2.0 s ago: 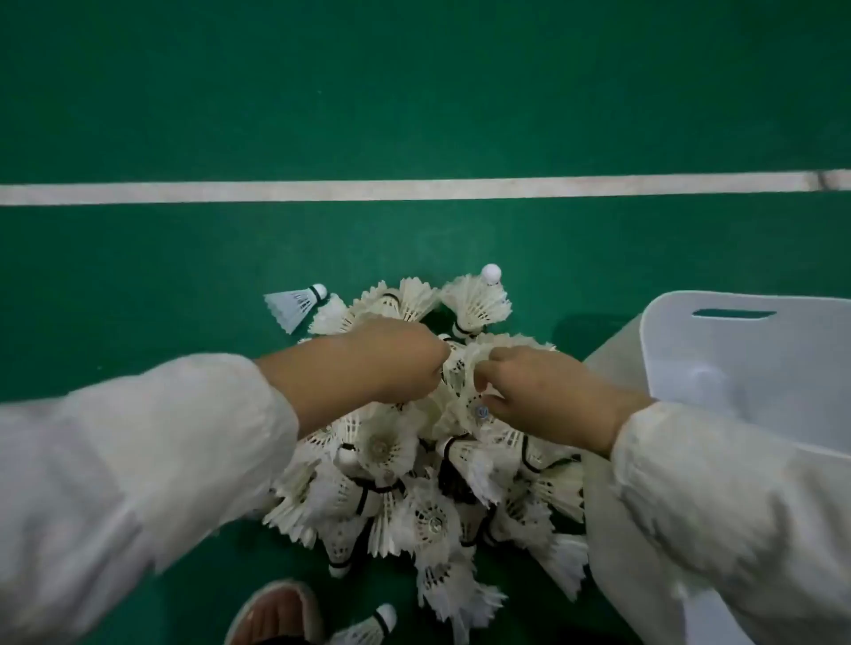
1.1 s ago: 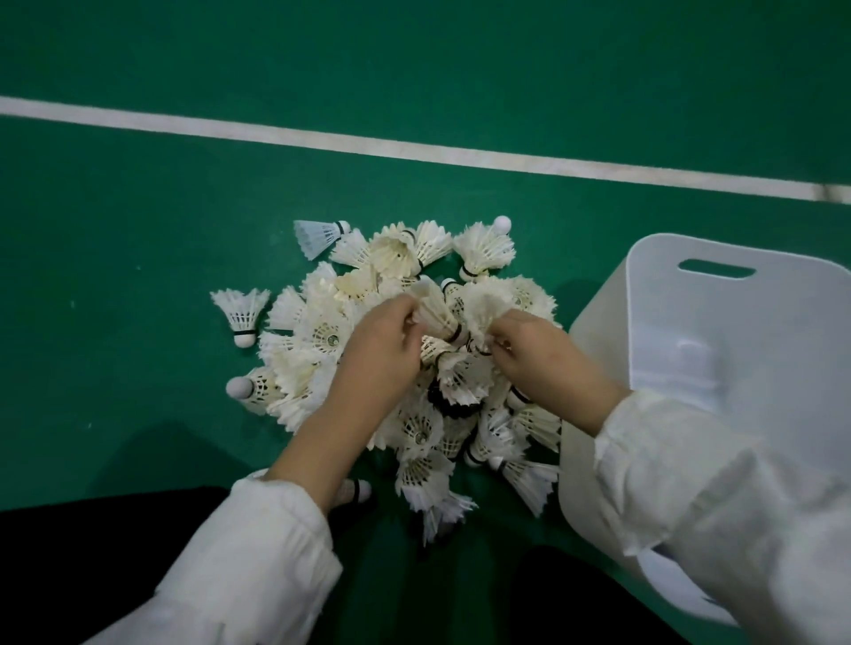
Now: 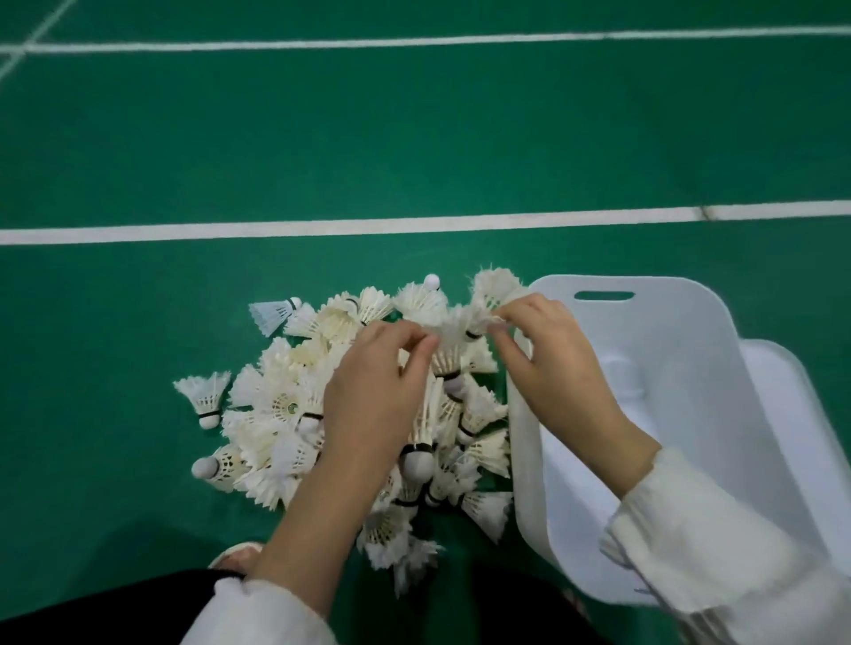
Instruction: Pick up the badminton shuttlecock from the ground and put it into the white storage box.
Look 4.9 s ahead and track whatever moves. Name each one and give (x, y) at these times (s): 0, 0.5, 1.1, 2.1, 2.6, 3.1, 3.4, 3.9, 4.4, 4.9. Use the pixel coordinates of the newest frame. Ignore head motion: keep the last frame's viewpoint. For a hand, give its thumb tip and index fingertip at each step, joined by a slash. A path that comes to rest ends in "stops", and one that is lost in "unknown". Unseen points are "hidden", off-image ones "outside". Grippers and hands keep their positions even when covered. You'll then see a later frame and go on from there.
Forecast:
white feather shuttlecock: (489, 299) (566, 368) (572, 368) (572, 368) (572, 368) (572, 368) hidden hidden hidden hidden
cream feather shuttlecock: (423, 432) (473, 446) (454, 434) (508, 366) (522, 361) (561, 326) (593, 379) (565, 371) (590, 368) (590, 368)
white feather shuttlecock: (449, 348) (553, 350) (533, 339) (541, 354) (542, 357) stops
white feather shuttlecock: hidden hidden hidden hidden hidden hidden (486, 406) (489, 402) (439, 435) (427, 480)
left hand: (435, 332)/(433, 333) (532, 349)/(529, 353) (512, 337)/(511, 340) (531, 357)/(538, 355) (533, 353)/(535, 350) (557, 330)/(566, 307) (471, 407)/(472, 381) (485, 403)/(482, 397) (436, 436)/(424, 442) (431, 460)/(423, 458)
right hand: (490, 322)/(484, 320) (573, 370)/(570, 374) (584, 333)/(572, 304) (539, 352)/(543, 363) (558, 368)/(546, 335) (598, 335)/(599, 334) (613, 375)/(616, 378) (588, 369)/(590, 349) (462, 431)/(430, 393) (430, 478)/(428, 468)

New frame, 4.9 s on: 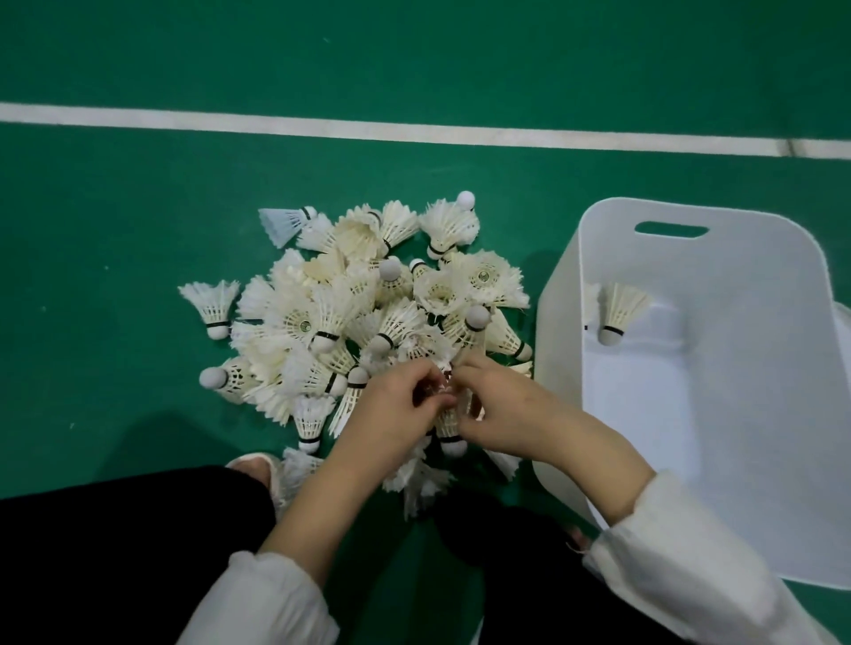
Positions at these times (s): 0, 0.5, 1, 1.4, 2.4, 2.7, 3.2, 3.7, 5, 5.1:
white feather shuttlecock: (449, 415) (470, 367) (474, 329) (479, 325) (680, 333) (644, 313) (648, 315) stops
white feather shuttlecock: hidden hidden hidden (345, 293) (678, 300) (657, 319) (674, 316) (716, 366) (687, 327) (687, 327)
white feather shuttlecock: hidden (427, 332) (388, 338) (344, 369) (602, 411) (584, 414) (593, 407) (669, 361) (631, 384) (619, 373)
left hand: (455, 394)/(446, 391) (402, 379)/(443, 319) (366, 303)/(370, 316) (342, 308)/(333, 286) (671, 314)/(665, 317) (651, 324)/(645, 327) (667, 323)/(662, 325) (703, 329)/(685, 287) (636, 375)/(642, 360) (608, 352)/(617, 330)
right hand: (452, 413)/(450, 402) (467, 354)/(478, 357) (480, 339)/(480, 346) (483, 332)/(481, 332) (697, 341)/(688, 347) (650, 316)/(646, 318) (715, 307)/(702, 268) (723, 369)/(728, 398) (634, 391)/(649, 361) (628, 384)/(649, 370)

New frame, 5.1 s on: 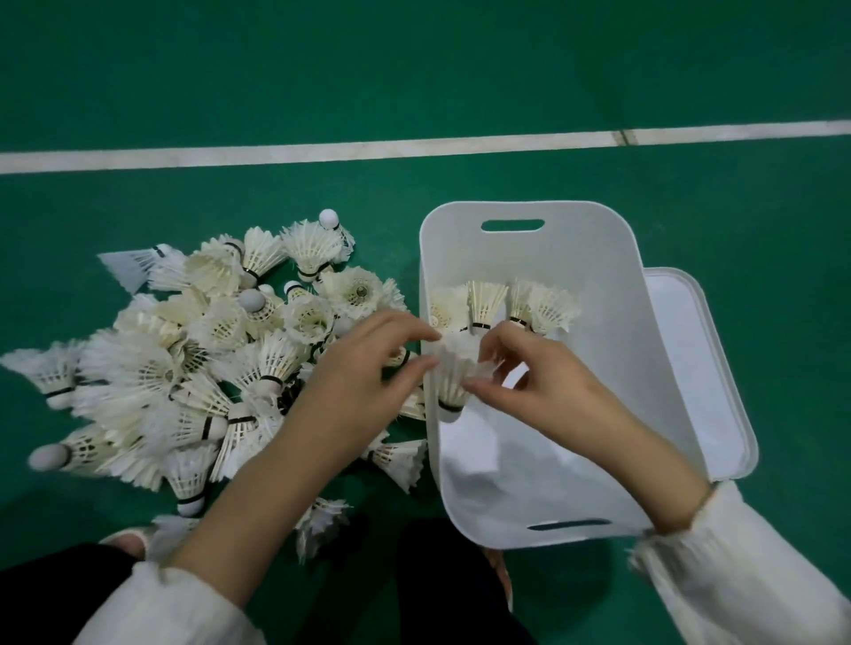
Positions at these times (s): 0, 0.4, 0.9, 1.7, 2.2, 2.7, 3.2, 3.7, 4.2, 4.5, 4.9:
white feather shuttlecock: (456, 372) (448, 356) hidden hidden hidden hidden hidden hidden (450, 359) stops
cream feather shuttlecock: (341, 347) (347, 340) (328, 336) (294, 324) (314, 308) (441, 278) (494, 339) (488, 335) (481, 331) stops
white feather shuttlecock: hidden hidden hidden (225, 323) (219, 322) (329, 310) (455, 337) (489, 342) (541, 352) (525, 336) (526, 334)
black feather shuttlecock: (306, 399) (306, 399) (306, 399) (306, 399) (306, 399) (306, 399) (306, 399) (306, 399) (322, 395) (332, 392) (312, 408)
left hand: (435, 355)/(442, 331) (356, 342)/(350, 308) (282, 314)/(295, 320) (242, 328)/(230, 318) (210, 294)/(215, 308) (329, 260)/(324, 291) (466, 336)/(463, 334) (502, 335)/(492, 331) (362, 361)/(369, 342) (341, 400)/(337, 369) (329, 418)/(312, 417)
right hand: (465, 381)/(482, 364) (453, 370)/(463, 354) (394, 316)/(397, 297) (301, 338)/(307, 337) (318, 322)/(322, 316) (457, 273)/(459, 274) (506, 347)/(502, 352) (505, 359)/(499, 287) (551, 358)/(562, 368) (530, 356)/(528, 345) (483, 339)/(481, 322)

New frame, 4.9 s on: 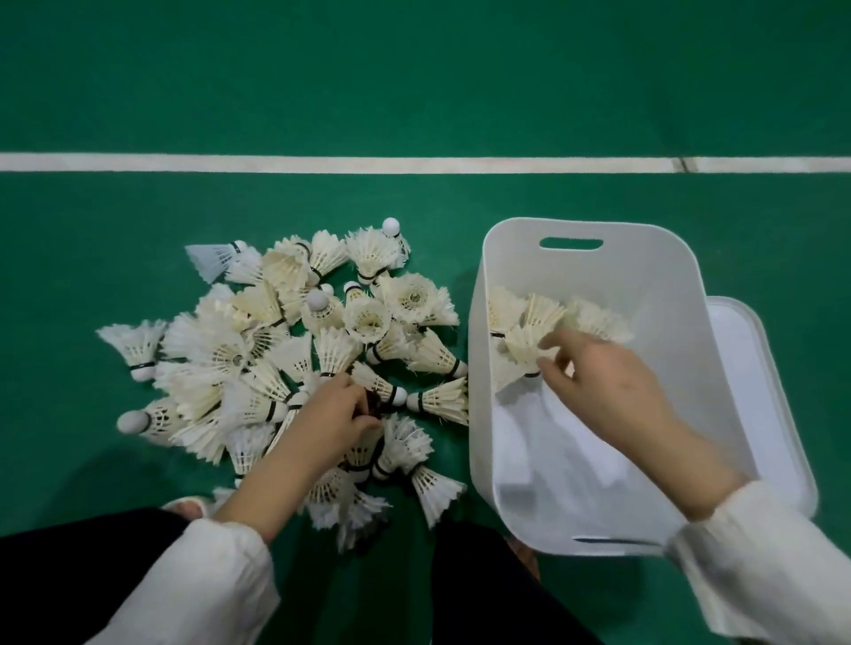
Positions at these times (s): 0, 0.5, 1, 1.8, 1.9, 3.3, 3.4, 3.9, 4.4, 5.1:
black feather shuttlecock: (368, 403) (359, 372) (387, 335) (601, 269) (638, 319) (621, 377) stops
white feather shuttlecock: hidden hidden (363, 321) (464, 276) (531, 316) (551, 384) (538, 384) stops
white feather shuttlecock: hidden hidden hidden hidden hidden hidden hidden (333, 360) (309, 392) (347, 359)
left hand: (381, 415)/(366, 412) (345, 367)/(362, 359) (365, 349)/(376, 327) (462, 269)/(459, 283) (531, 298)/(523, 308) (390, 351)/(388, 343) (368, 372)/(362, 369) (362, 388)/(356, 389) (305, 385)/(315, 372) (280, 345)/(276, 355)
right hand: (542, 351)/(539, 335) (352, 384)/(349, 364) (394, 349)/(396, 340) (604, 283)/(607, 285) (643, 338)/(645, 342) (560, 392)/(567, 414) (549, 390)/(556, 408) (512, 352)/(506, 354) (314, 394)/(328, 389) (354, 364)/(365, 371)

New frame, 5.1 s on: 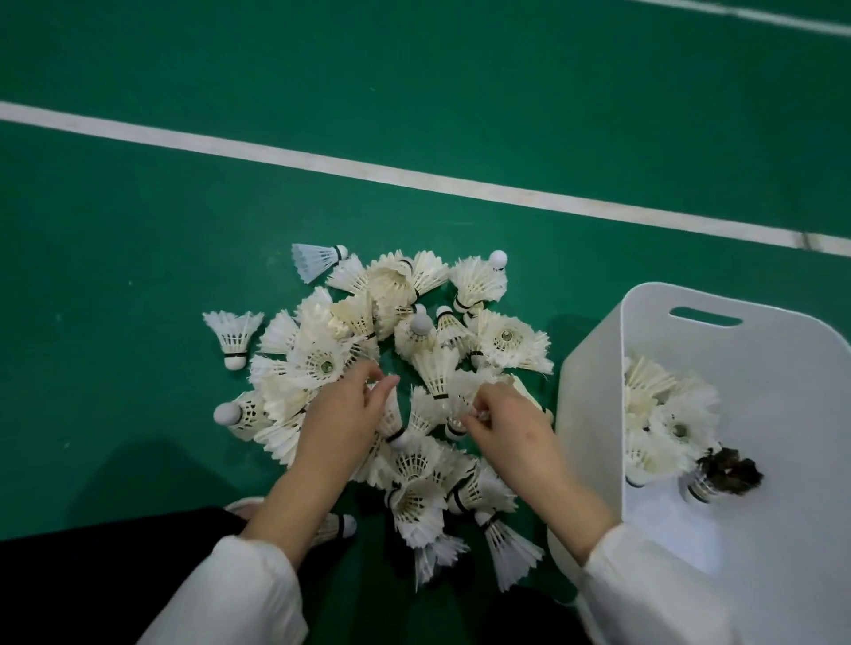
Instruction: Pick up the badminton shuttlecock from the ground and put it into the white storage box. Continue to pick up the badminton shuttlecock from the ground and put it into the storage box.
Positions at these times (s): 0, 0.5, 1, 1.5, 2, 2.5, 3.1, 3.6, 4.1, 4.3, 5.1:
white feather shuttlecock: (464, 402) (463, 388) (484, 392) (670, 381) (715, 484) (705, 480) (770, 514) stops
white feather shuttlecock: (387, 410) (336, 443) (343, 446) (485, 499) (653, 570) (642, 561) (669, 419) (646, 418) (707, 436) (762, 444) (667, 520)
white feather shuttlecock: hidden hidden (329, 358) (546, 373) (708, 457) (691, 457) (699, 465) (595, 441) (658, 484) stops
white feather shuttlecock: hidden hidden hidden hidden hidden hidden (558, 531) (558, 531) (558, 531) (558, 531) (540, 481)
left hand: (394, 371)/(385, 379) (317, 383)/(323, 387) (331, 383)/(334, 398) (526, 372)/(530, 370) (700, 454)/(691, 453) (683, 456)/(678, 455) (671, 422)/(662, 406) (633, 429)/(625, 423) (683, 439)/(678, 431) (703, 413)/(714, 362) (521, 470)/(519, 465)
right hand: (464, 404)/(476, 415) (466, 400)/(476, 408) (488, 403)/(495, 409) (673, 393)/(676, 399) (725, 501)/(748, 527) (729, 502)/(716, 470) (720, 473)/(722, 477) (600, 456)/(602, 456) (700, 450)/(692, 381) (743, 443)/(751, 453) (678, 521)/(653, 487)

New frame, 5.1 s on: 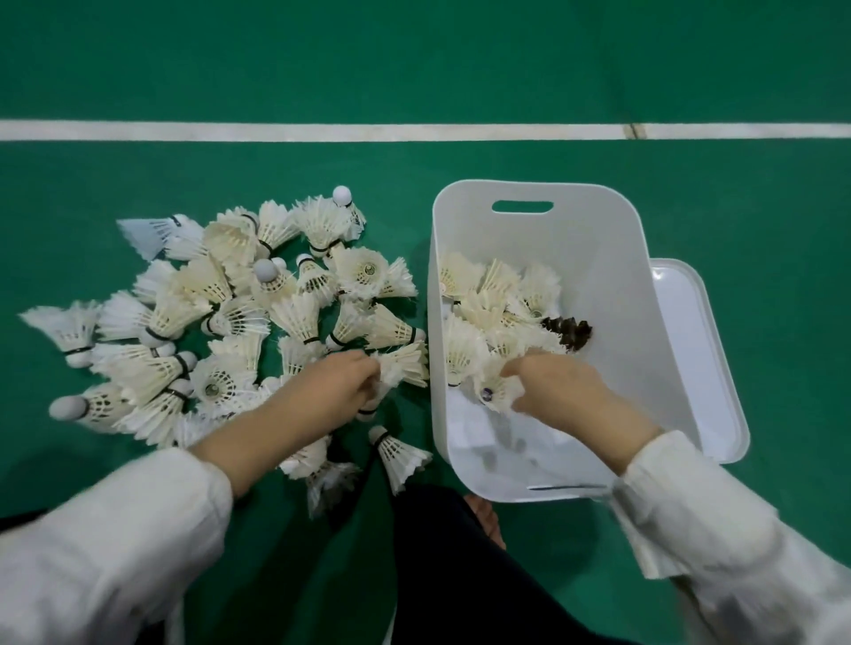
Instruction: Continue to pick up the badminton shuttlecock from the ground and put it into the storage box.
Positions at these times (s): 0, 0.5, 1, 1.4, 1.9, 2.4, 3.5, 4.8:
white feather shuttlecock: (496, 386) hidden hidden hidden hidden hidden (510, 366) hidden
white feather shuttlecock: (382, 383) (190, 260) (247, 324) (239, 341) (242, 315) (271, 133) (533, 381) (552, 385)
white feather shuttlecock: hidden hidden (212, 392) (137, 357) (173, 414) (84, 292) (440, 378) (535, 347)
cream feather shuttlecock: hidden hidden (182, 341) (182, 341) (221, 353) (211, 172) (522, 301) (603, 314)
left hand: (375, 382)/(377, 378) (217, 251)/(225, 248) (192, 408)/(210, 387) (139, 351)/(132, 363) (217, 344)/(217, 338) (208, 195)/(227, 208) (509, 312)/(513, 314) (602, 289)/(589, 245)
right hand: (517, 387)/(499, 367) (238, 256)/(250, 255) (257, 344)/(259, 348) (255, 345)/(258, 352) (250, 322)/(259, 326) (297, 169)/(318, 187) (533, 400)/(527, 397) (603, 322)/(613, 333)

